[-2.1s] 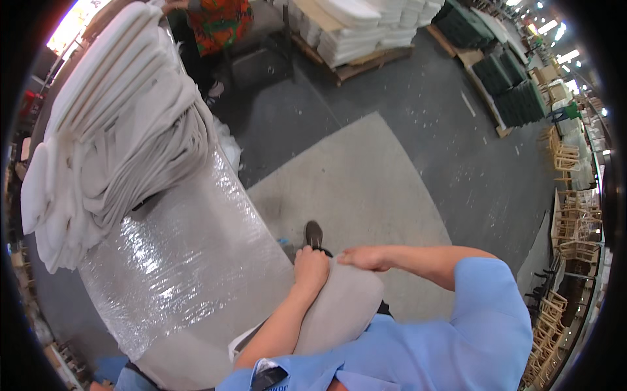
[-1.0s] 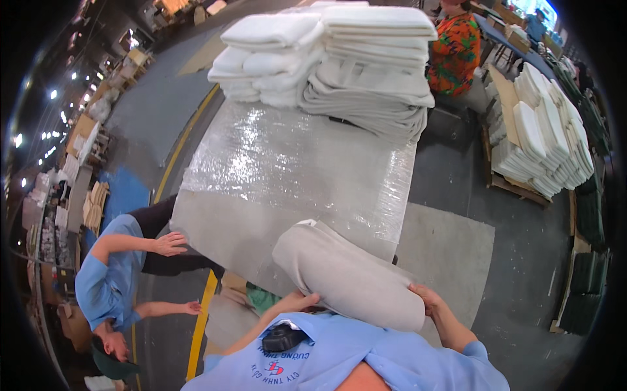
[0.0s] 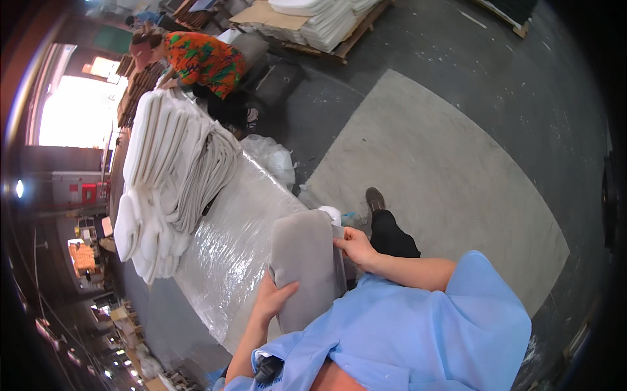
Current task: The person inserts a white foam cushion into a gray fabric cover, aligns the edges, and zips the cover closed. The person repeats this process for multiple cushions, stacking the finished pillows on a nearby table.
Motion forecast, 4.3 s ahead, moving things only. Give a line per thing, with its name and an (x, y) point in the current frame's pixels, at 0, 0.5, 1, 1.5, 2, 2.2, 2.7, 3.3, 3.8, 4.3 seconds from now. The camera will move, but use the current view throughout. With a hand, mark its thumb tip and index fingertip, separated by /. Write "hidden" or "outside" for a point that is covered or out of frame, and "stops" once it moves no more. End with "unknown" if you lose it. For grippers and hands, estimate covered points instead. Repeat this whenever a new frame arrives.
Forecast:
foam cushion in gray fabric cover: (306, 269) (306, 268) (308, 266) (308, 266) (321, 265) (329, 255) (343, 254) (368, 261) (355, 259) (357, 249)
left hand: (297, 286)/(284, 260) (338, 204)/(336, 207) (342, 219)/(337, 216) (344, 223)/(339, 222) (355, 218)/(351, 220) (358, 208)/(356, 211) (359, 205)/(355, 210) (363, 216)/(360, 220) (355, 216)/(354, 219) (324, 170)/(326, 168)
right hand: (330, 238)/(333, 240) (343, 228)/(337, 232) (348, 225)/(343, 230) (347, 227)/(342, 234) (358, 220)/(351, 228) (362, 212)/(355, 219) (360, 207)/(355, 211) (360, 220)/(356, 223) (370, 191)/(362, 200) (351, 190)/(351, 210)

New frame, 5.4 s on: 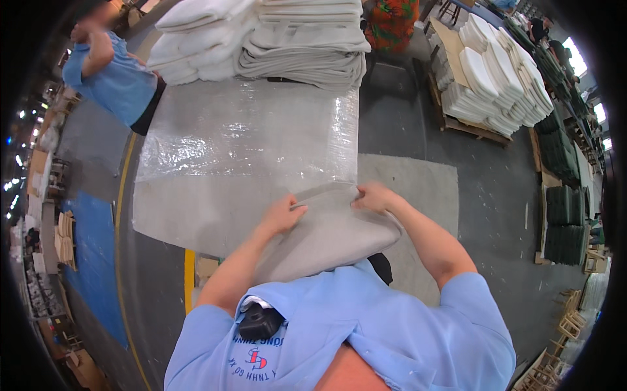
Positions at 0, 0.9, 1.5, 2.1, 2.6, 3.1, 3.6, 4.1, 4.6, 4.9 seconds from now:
foam cushion in gray fabric cover: (328, 235) (325, 238) (316, 239) (297, 203) (331, 177) (316, 232) (318, 237) (317, 234) (312, 238) (317, 241)
left hand: (302, 209)/(298, 209) (290, 212)/(283, 220) (273, 215)/(269, 220) (258, 227)/(257, 215) (294, 161)/(298, 166) (293, 210)/(287, 209) (287, 212)/(282, 222) (272, 205)/(269, 211) (271, 267)/(249, 268) (265, 258)/(252, 271)
right hand: (351, 202)/(355, 196) (344, 182)/(343, 193) (338, 184)/(337, 181) (348, 214)/(341, 196) (323, 238)/(323, 216) (328, 206)/(321, 200) (322, 189)/(325, 185) (317, 180)/(319, 176) (356, 206)/(371, 196) (352, 202)/(373, 197)

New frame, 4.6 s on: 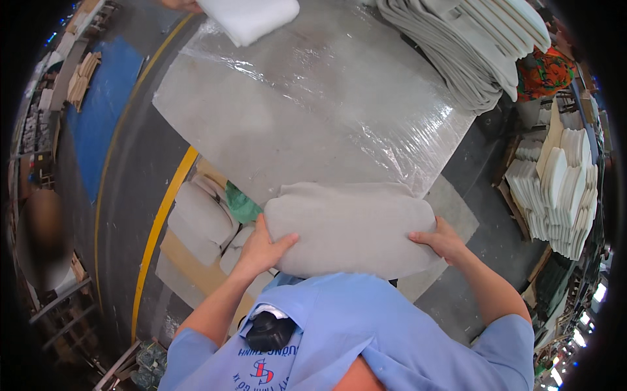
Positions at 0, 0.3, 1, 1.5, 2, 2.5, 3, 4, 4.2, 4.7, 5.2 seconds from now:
foam cushion in gray fabric cover: (350, 231) (349, 232) (352, 216) (400, 173) (389, 169) (406, 178) (406, 176) (416, 196) (415, 198) (414, 187) (427, 178)
left hand: (293, 236)/(265, 216) (288, 218)/(264, 217) (277, 151)/(275, 164) (353, 19)/(382, 53) (387, 46)/(417, 65) (404, 51)/(425, 64) (403, 53)/(415, 60) (385, 101)/(400, 111) (413, 144)/(421, 156) (412, 124)/(418, 134) (437, 91)/(431, 120)
right hand: (411, 233)/(421, 224) (405, 220)/(421, 222) (437, 192)/(426, 198) (378, 265)/(390, 257) (411, 217)/(405, 215) (425, 79)/(420, 71) (419, 88)/(412, 81) (438, 118)/(436, 117) (448, 131)/(445, 131) (445, 134)/(442, 135) (440, 145)/(440, 143)

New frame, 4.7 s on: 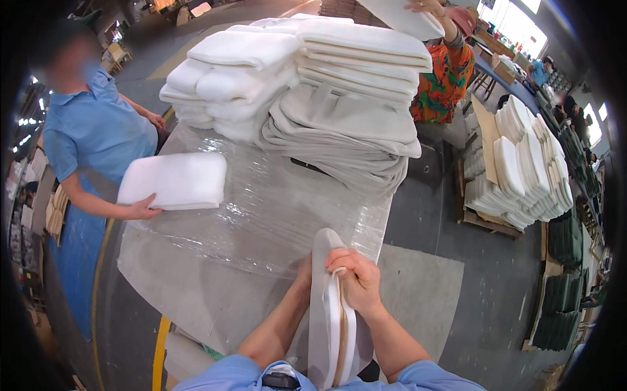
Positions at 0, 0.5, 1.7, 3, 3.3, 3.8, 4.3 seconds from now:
foam cushion in gray fabric cover: (337, 313) (335, 310) (330, 305) (335, 323) (334, 316) (332, 301) (303, 324)
left hand: (326, 248)/(337, 252) (326, 215)/(333, 244) (321, 185)/(323, 176) (401, 215)/(400, 219) (339, 190)/(354, 199) (301, 203)/(299, 205) (231, 351)/(225, 306)
right hand: (333, 267)/(332, 268) (331, 280)/(331, 278) (343, 183)/(326, 168) (328, 250)/(325, 246) (332, 243)/(327, 236) (398, 346)/(389, 335) (413, 291)/(389, 297)

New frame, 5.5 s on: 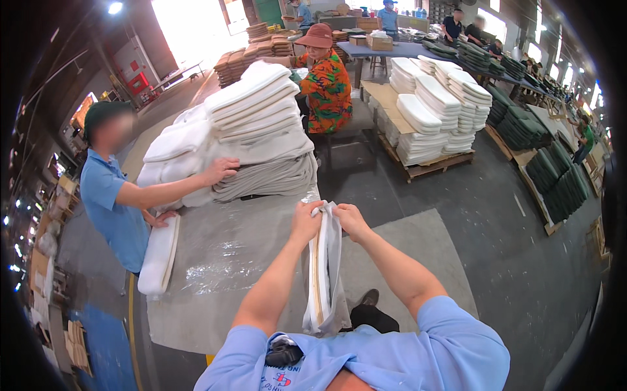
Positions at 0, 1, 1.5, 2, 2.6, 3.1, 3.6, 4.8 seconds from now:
foam cushion in gray fabric cover: (324, 271) (323, 273) (318, 275) (304, 269) (286, 267) (256, 289) (240, 331) (308, 325)
left hand: (319, 213)/(321, 201) (310, 213)/(316, 218) (304, 213)/(309, 216) (300, 260)/(283, 239) (248, 277)/(244, 258) (214, 298)/(225, 291) (181, 365)/(197, 349) (280, 326)/(280, 318)
right hand: (330, 209)/(328, 213) (314, 234)/(324, 239) (306, 206)/(304, 210) (316, 187)/(302, 192) (323, 201)/(312, 215) (286, 259)/(271, 259) (280, 278)/(281, 282) (349, 281)/(356, 287)

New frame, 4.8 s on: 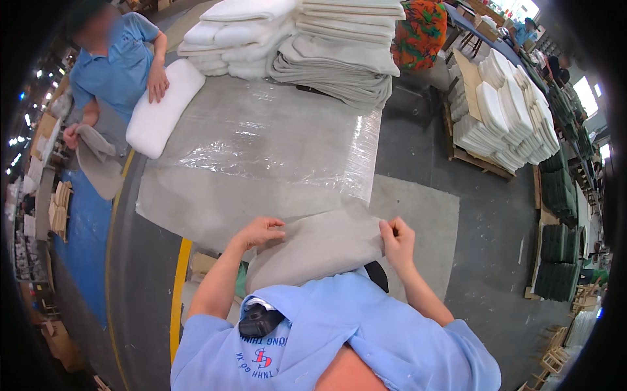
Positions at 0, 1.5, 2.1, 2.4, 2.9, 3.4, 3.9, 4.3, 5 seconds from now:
foam cushion in gray fabric cover: (318, 247) (315, 248) (314, 248) (312, 248) (318, 168) (332, 215) (329, 234) (323, 239) (327, 241)
left hand: (288, 236)/(289, 227) (277, 236)/(274, 240) (246, 243)/(245, 246) (281, 279)/(282, 272) (287, 182)/(286, 177) (319, 201)/(314, 205) (313, 213)/(307, 205) (305, 229)/(292, 230) (294, 220)/(284, 228)
right hand: (384, 222)/(386, 232) (350, 195)/(350, 204) (358, 217)/(349, 202) (357, 261)/(336, 240) (349, 199)/(355, 180) (338, 241)/(331, 238) (334, 211)/(331, 201) (326, 212)/(326, 207) (318, 206)/(321, 203)

